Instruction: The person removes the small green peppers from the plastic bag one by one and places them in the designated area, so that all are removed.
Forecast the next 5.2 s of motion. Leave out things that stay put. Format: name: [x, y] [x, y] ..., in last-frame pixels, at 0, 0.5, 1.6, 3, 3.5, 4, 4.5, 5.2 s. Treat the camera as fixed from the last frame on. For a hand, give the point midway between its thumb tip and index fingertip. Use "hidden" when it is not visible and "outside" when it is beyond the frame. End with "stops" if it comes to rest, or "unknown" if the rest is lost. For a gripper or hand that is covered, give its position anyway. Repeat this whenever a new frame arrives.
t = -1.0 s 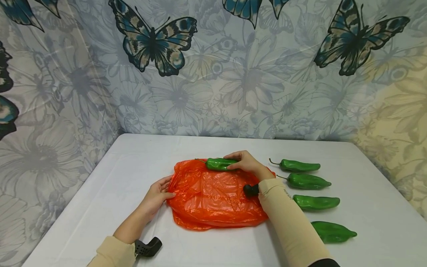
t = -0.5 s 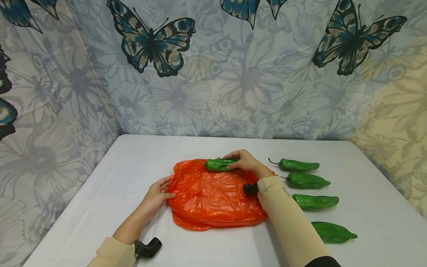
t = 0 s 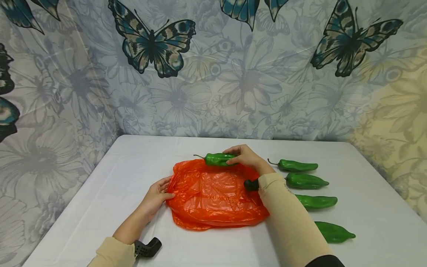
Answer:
green pepper: [221, 159] [229, 154] [257, 154] [306, 209] [324, 229] [338, 247] [340, 264] [339, 266]
right hand: [230, 159] [239, 152] [266, 154] [316, 208] [335, 227] [349, 246] [351, 262] [349, 265]

